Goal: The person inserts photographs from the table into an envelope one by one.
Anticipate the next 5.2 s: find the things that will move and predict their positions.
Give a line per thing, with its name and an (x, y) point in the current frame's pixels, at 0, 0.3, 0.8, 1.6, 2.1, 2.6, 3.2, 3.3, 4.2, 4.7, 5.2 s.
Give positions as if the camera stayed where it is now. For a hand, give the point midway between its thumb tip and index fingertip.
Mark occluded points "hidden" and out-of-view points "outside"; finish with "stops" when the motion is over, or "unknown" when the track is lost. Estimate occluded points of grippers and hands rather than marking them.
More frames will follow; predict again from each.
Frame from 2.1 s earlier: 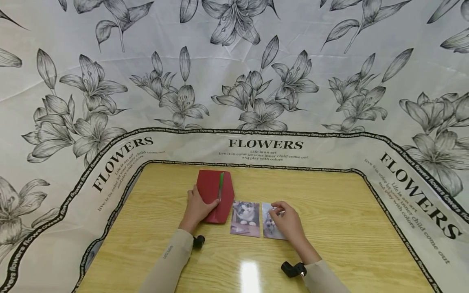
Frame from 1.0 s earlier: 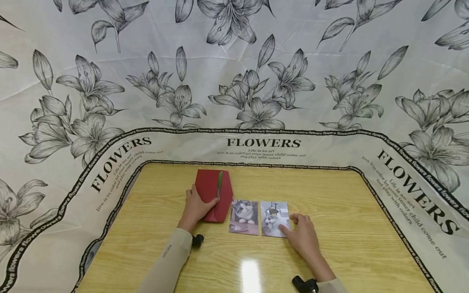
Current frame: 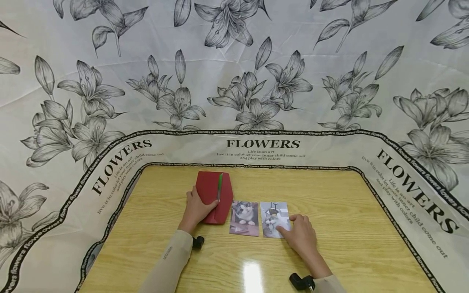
light grey cat photograph: (275, 220) (275, 219) (276, 219) (275, 209) (260, 196) (246, 189) (236, 187) (235, 187) (229, 186) (226, 187) (224, 187)
right hand: (291, 223) (291, 223) (292, 223) (293, 207) (279, 197) (264, 191) (255, 188) (254, 188) (247, 187) (241, 187) (237, 188)

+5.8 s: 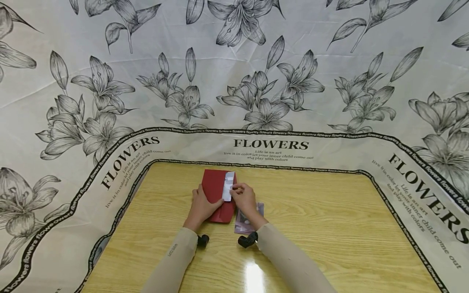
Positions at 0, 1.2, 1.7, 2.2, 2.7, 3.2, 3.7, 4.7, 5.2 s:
right hand: (238, 189) (233, 187) (233, 186) (237, 189) (251, 195) (264, 207) (269, 218) (265, 222) (265, 223)

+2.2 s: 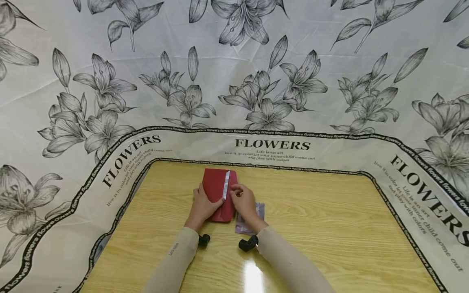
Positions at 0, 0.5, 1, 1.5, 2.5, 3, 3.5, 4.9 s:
purple cat photograph: (250, 218) (250, 218) (250, 218) (250, 218) (252, 220) (251, 221) (251, 223) (246, 187)
right hand: (238, 188) (252, 195) (265, 207) (270, 218) (266, 223) (266, 223) (268, 223) (263, 189)

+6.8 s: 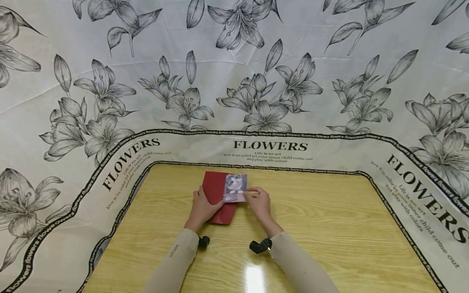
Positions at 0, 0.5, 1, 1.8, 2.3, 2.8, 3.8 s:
right hand: (252, 191) (245, 190) (241, 191) (238, 192) (235, 192) stops

